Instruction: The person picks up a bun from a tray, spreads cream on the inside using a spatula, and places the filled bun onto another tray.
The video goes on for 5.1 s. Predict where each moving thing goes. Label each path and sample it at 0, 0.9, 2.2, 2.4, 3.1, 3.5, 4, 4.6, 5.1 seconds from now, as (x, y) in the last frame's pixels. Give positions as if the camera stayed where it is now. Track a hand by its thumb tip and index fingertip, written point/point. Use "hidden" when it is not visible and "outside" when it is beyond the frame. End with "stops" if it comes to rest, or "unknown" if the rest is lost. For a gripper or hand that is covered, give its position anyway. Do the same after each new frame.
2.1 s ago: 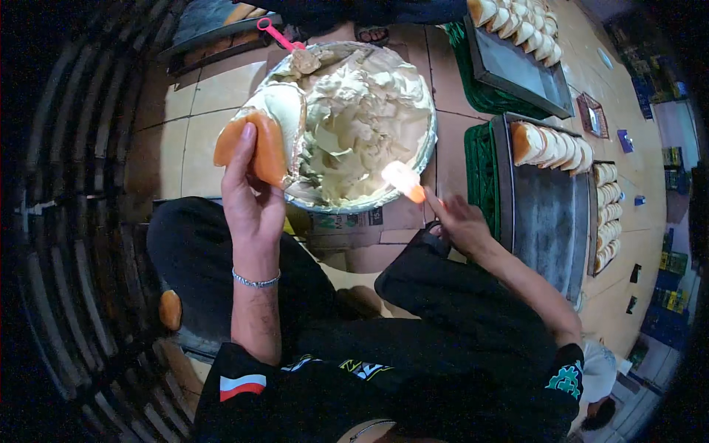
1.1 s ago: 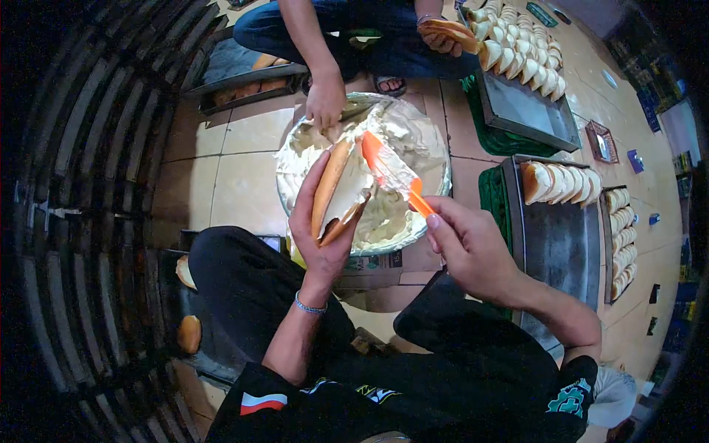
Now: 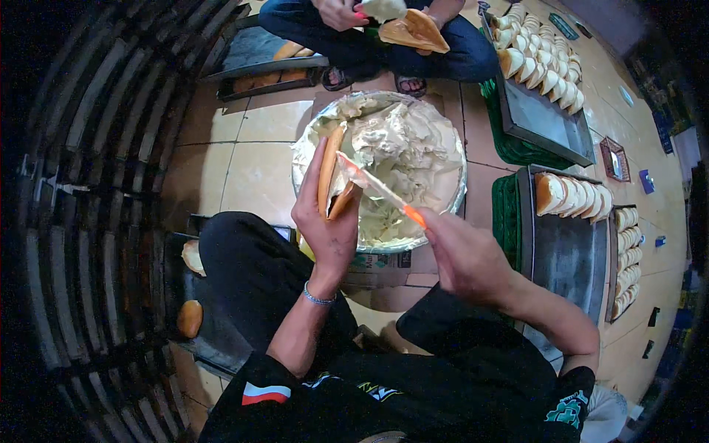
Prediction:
golden split bun: (336, 175) (337, 178) (353, 209) (354, 207) (357, 186) (341, 176) (330, 172) (372, 177) (549, 198)
orange spatula: (384, 192) (432, 164) (414, 150) (428, 160) (442, 155) (425, 183) (418, 223) (432, 187) (432, 187)
left hand: (355, 182)/(324, 142) (343, 180)/(333, 161) (310, 203)/(349, 177) (310, 200)/(348, 175) (347, 186)/(346, 164) (323, 174)/(333, 162) (328, 182)/(327, 165) (384, 197)/(372, 169) (457, 244)/(444, 191)
right hand: (437, 246)/(421, 211) (466, 214)/(457, 192) (454, 181)/(438, 178) (462, 189)/(449, 180) (484, 176)/(473, 162) (466, 199)/(451, 187) (444, 229)/(430, 218) (429, 209)/(437, 137) (544, 216)/(569, 205)

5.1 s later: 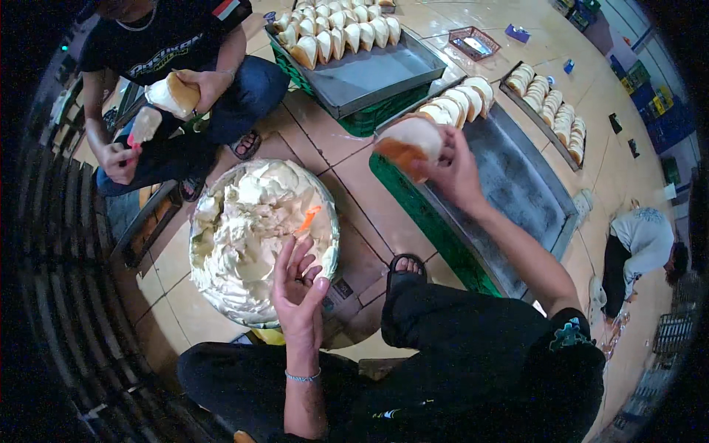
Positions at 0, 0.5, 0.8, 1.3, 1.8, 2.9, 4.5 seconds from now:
golden split bun: (202, 406) (202, 406) (202, 406) (202, 406) (209, 422) (107, 381) (144, 359)
left hand: (328, 279)/(292, 239) (319, 277)/(293, 246) (191, 353)/(168, 332) (249, 410)/(243, 420) (215, 393)/(219, 397) (139, 374)/(115, 340) (179, 335)/(178, 314)
right hand: (413, 166)/(433, 132) (400, 153)/(422, 129) (411, 156)/(433, 135) (338, 237)/(340, 226) (260, 301)/(249, 302) (140, 347)/(118, 307) (289, 217)/(290, 200)

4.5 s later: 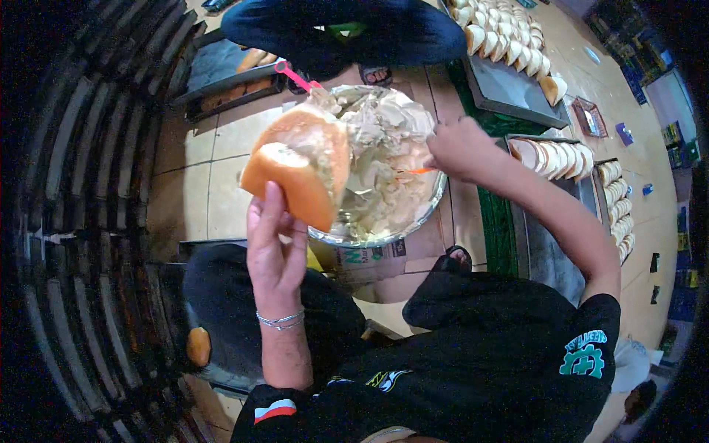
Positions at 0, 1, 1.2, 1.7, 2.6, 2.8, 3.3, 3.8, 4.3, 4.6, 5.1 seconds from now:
orange spatula: (408, 173) (390, 185) (388, 182) (408, 148) (381, 150) (433, 103) (365, 133) (371, 126) (387, 139) (378, 149) (371, 186)
golden split bun: (299, 166) (270, 189) (270, 189) (289, 191) (327, 188) (311, 174) (312, 178) (297, 173) (273, 167) (317, 166) (294, 168)
left hand: (269, 189)/(276, 168) (231, 206)/(246, 189) (236, 198)/(249, 189) (255, 196)/(271, 181) (289, 185)/(316, 161) (273, 183)/(293, 160) (299, 181)/(301, 165) (281, 176)/(293, 164) (304, 178)/(272, 151) (343, 173)/(297, 137) (321, 172)/(283, 140)
right hand: (425, 154)/(434, 142) (413, 181)/(413, 183) (407, 181)/(410, 192) (430, 159)/(428, 171) (428, 160)/(414, 144) (478, 122)/(463, 110) (442, 140)/(410, 124) (431, 171)/(408, 142) (435, 176)/(419, 158) (422, 176)/(406, 166) (446, 220)/(422, 191)

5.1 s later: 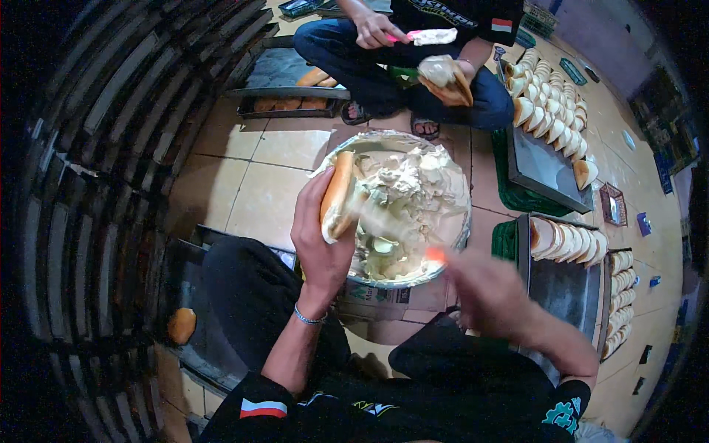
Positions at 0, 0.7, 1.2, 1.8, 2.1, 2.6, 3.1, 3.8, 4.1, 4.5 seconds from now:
orange spatula: (401, 233) (427, 180) (422, 180) (424, 212) (407, 180) (404, 189) (429, 172) (370, 251) (420, 197) (403, 192)
golden split bun: (338, 197) (361, 222) (356, 217) (345, 206) (351, 210) (357, 215) (356, 212) (325, 196) (331, 197) (345, 205)
left hand: (360, 207)/(335, 169) (339, 216)/(354, 188) (335, 207)/(347, 186) (320, 199)/(341, 182) (337, 204)/(342, 184) (325, 198)/(352, 184) (337, 202)/(345, 184) (311, 189)/(327, 177) (314, 192)/(325, 178) (374, 215)/(338, 171)
right hand: (458, 279)/(444, 249) (477, 193)/(463, 180) (483, 192)/(464, 177) (471, 222)/(457, 205) (465, 206)/(446, 184) (459, 212)/(438, 188) (493, 198)/(468, 174) (435, 278)/(408, 252) (455, 241)/(438, 221) (429, 239)/(412, 229)

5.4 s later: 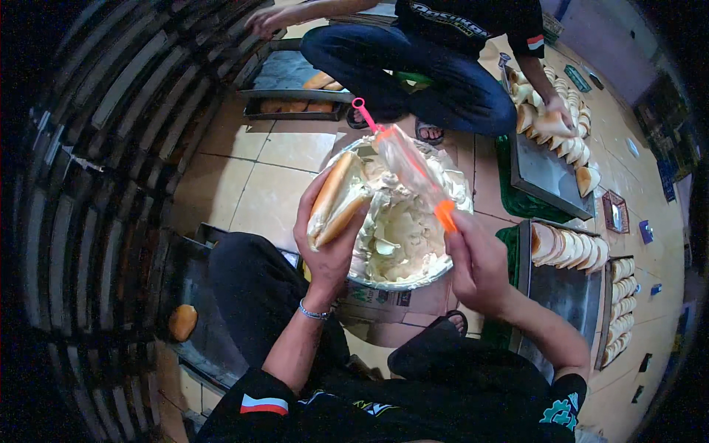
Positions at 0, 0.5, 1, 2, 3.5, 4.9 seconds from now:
orange spatula: (419, 177) (421, 160) (426, 175) (407, 201) (449, 209) hidden
golden split bun: (338, 202) (353, 224) (350, 219) (337, 204) (588, 294) hidden
left hand: (362, 207)/(332, 173) (324, 214)/(350, 189) (312, 207)/(345, 188) (347, 215)/(336, 186) (449, 288)/(455, 264) (225, 283)/(204, 275)
right hand: (447, 248)/(439, 219) (465, 187)/(460, 173) (463, 206)/(458, 198) (435, 209)/(436, 197) (587, 299)/(596, 313) (307, 274)/(274, 253)

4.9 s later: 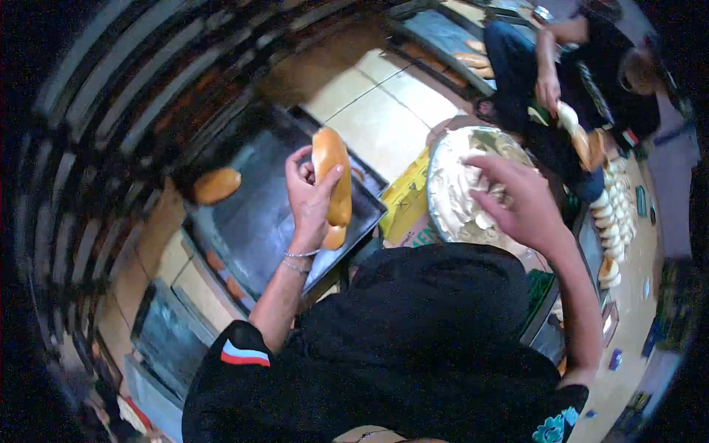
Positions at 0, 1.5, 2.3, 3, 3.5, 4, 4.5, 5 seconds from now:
golden split bun: (331, 177) (565, 157) (560, 152) (555, 155) (553, 163) (538, 175) (513, 181) (493, 140)
left hand: (345, 165)/(316, 146) (545, 157)/(545, 140) (547, 150)/(528, 109) (544, 170)/(535, 121) (549, 176)/(539, 118) (545, 185)/(539, 148) (516, 181)/(510, 164) (488, 130)/(487, 128)
right hand: (476, 200)/(466, 165) (569, 205)/(577, 186) (571, 178)/(565, 171) (584, 176)/(569, 166) (572, 182)/(565, 157) (577, 182)/(565, 163) (558, 182)/(555, 177) (521, 211)/(522, 210)

